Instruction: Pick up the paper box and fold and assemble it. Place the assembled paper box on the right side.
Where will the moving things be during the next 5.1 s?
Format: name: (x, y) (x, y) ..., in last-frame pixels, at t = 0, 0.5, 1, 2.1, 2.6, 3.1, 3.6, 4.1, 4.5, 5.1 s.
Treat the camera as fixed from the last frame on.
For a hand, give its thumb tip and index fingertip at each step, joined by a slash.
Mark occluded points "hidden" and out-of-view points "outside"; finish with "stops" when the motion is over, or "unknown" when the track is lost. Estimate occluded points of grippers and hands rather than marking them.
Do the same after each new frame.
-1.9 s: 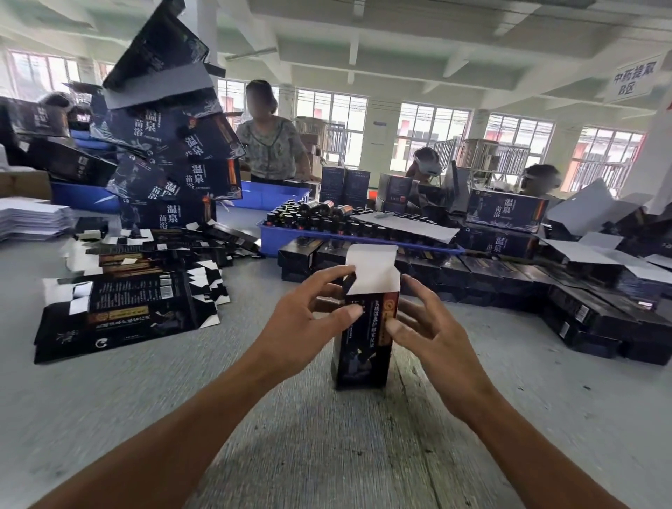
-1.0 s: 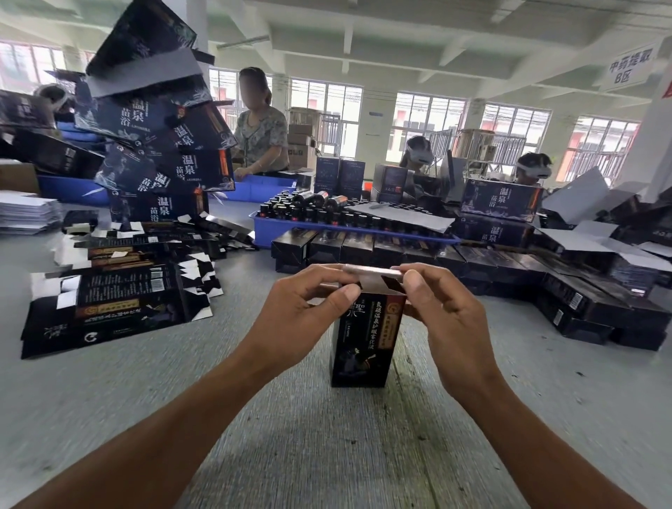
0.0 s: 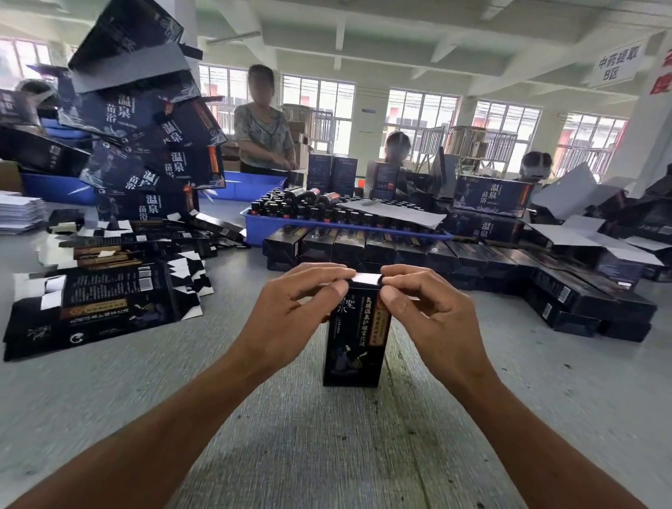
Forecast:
black printed paper box: (357, 334) (361, 316) (442, 281) hidden hidden (522, 305) stops
black printed paper box: (102, 306) (102, 306) (102, 306) (102, 306) (168, 324) (216, 336) (251, 345) (273, 333) (291, 321) (341, 338)
left hand: (339, 284)/(355, 269) (350, 314)/(348, 257) (335, 337)/(337, 302) unknown
right hand: (387, 294)/(379, 284) (349, 324)/(383, 263) (432, 308)/(450, 294) unknown

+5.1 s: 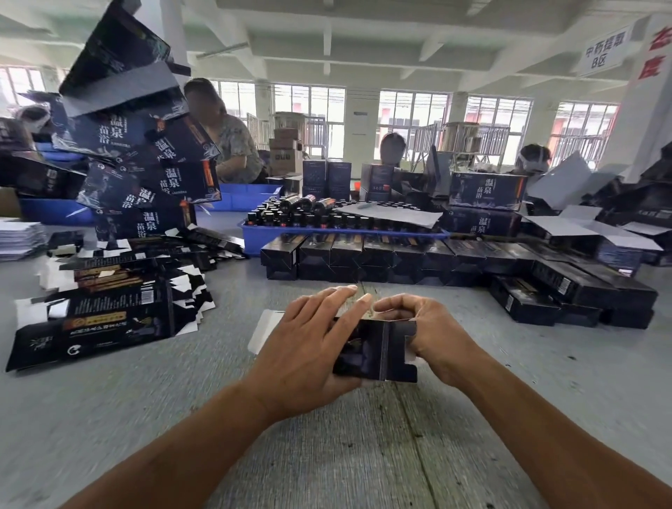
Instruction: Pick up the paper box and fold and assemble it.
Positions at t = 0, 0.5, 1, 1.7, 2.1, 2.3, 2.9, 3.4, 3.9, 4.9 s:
black printed paper box: (341, 344) (327, 326) (325, 316) (324, 313) (322, 310) (326, 310) (331, 312) (337, 313) (338, 314) (340, 325)
left hand: (375, 376)/(362, 294) (367, 355)/(368, 291) (352, 346)/(351, 295) (341, 349)/(350, 293) (337, 343)/(342, 294) (341, 345)/(349, 303) (348, 344)/(335, 266) (357, 351)/(339, 277) (359, 350)/(342, 276) (345, 312)/(317, 265)
right hand: (379, 339)/(373, 315) (370, 308)/(375, 297) (365, 304)/(358, 273) (368, 307)/(352, 295) (354, 324)/(349, 291) (354, 320)/(358, 294) (357, 307)/(357, 299) (357, 306)/(356, 304) (345, 312)/(358, 275) (361, 299)/(377, 258)

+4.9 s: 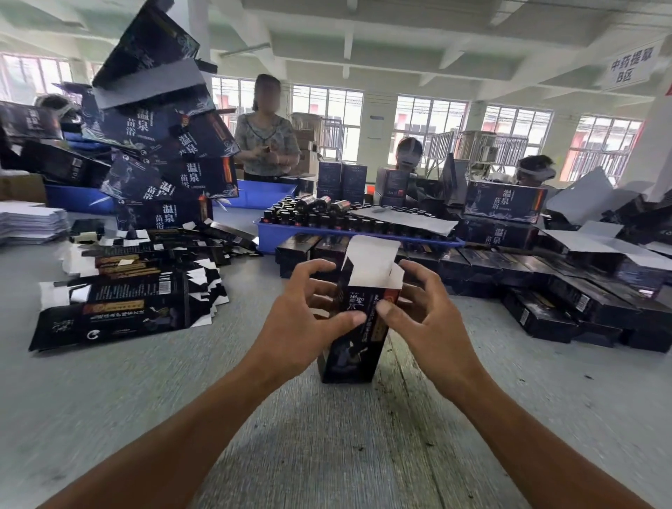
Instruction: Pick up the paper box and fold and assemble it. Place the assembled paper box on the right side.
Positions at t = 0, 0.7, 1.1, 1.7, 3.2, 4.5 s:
black printed paper box: (357, 327) (357, 335) (354, 335) (355, 337) (556, 278) hidden
black printed paper box: (124, 310) (124, 310) (124, 310) (124, 310) hidden (87, 311)
left hand: (362, 315)/(337, 266) (341, 283)/(345, 281) (340, 286)/(344, 284) (342, 285)/(343, 282) (364, 350)/(364, 314) (172, 313)/(155, 294)
right hand: (379, 303)/(397, 263) (387, 297)/(375, 281) (389, 285)/(379, 271) (391, 291)/(383, 275) (531, 287)/(549, 285) (412, 357)/(415, 348)

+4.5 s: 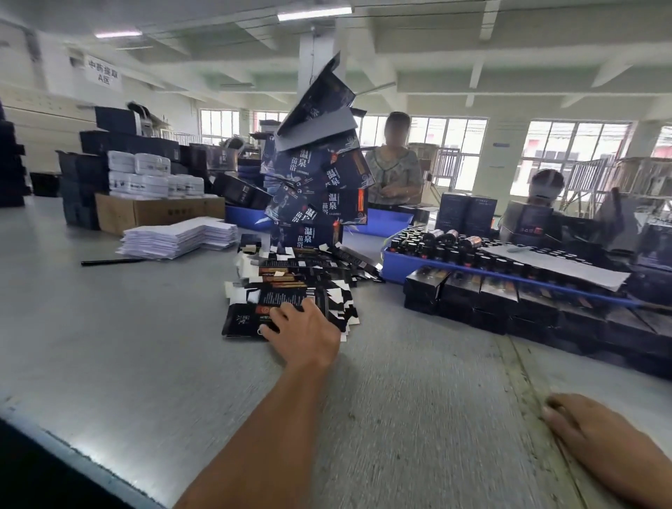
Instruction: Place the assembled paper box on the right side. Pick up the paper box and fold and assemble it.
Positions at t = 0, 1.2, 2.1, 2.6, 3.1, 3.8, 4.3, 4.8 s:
black printed paper box: (278, 315) (458, 395) (508, 393) (529, 383) (557, 392) (552, 377) (559, 375) (552, 373)
left hand: (319, 325)/(307, 306) (477, 423)/(439, 341) (519, 428)/(527, 382) (519, 425)/(493, 316) (525, 439)/(524, 338) (513, 409)/(531, 359) (500, 401)/(520, 352) (482, 395)/(508, 349)
right hand: (569, 434)/(570, 424) (545, 405)/(543, 404) (552, 391)/(538, 377) (560, 369)/(548, 366) (544, 381)/(533, 358) (547, 373)/(565, 318) (545, 373)/(537, 349) (516, 405)/(521, 341)

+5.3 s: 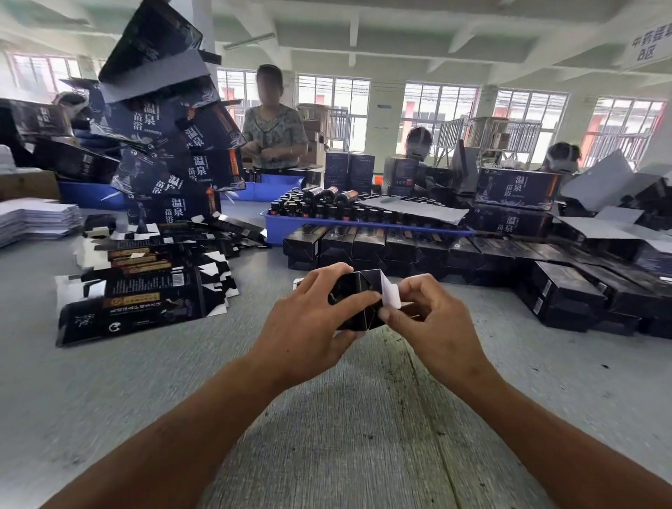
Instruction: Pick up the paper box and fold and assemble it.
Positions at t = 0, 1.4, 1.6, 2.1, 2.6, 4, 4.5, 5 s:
black printed paper box: (350, 300) (361, 306) (362, 306) (357, 290) (372, 292) (366, 324) stops
left hand: (358, 334)/(371, 289) (371, 342)/(370, 269) (374, 343)/(368, 267) (372, 335)/(379, 268) (343, 272)/(326, 241) (351, 285)/(353, 277) (351, 285)/(353, 279) (350, 270)/(347, 246)
right hand: (379, 311)/(390, 292) (383, 301)/(385, 301) (385, 300)/(386, 303) (384, 309)/(394, 267) (372, 339)/(372, 308) (397, 290)/(386, 271) (402, 273)/(391, 264) (400, 280)/(391, 268)

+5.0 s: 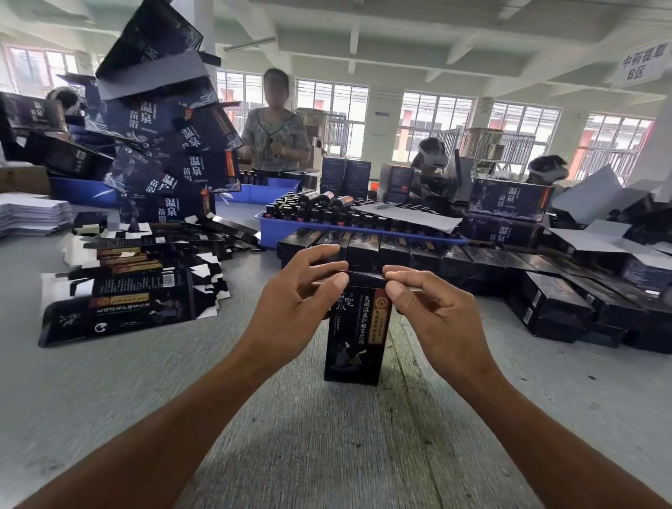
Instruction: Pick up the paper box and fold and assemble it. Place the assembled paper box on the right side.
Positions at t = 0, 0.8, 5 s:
black printed paper box: (357, 330) (348, 308) hidden
left hand: (343, 276)/(340, 252) (333, 291)/(327, 262) unknown
right hand: (392, 287)/(384, 275) (342, 336)/(371, 277) unknown

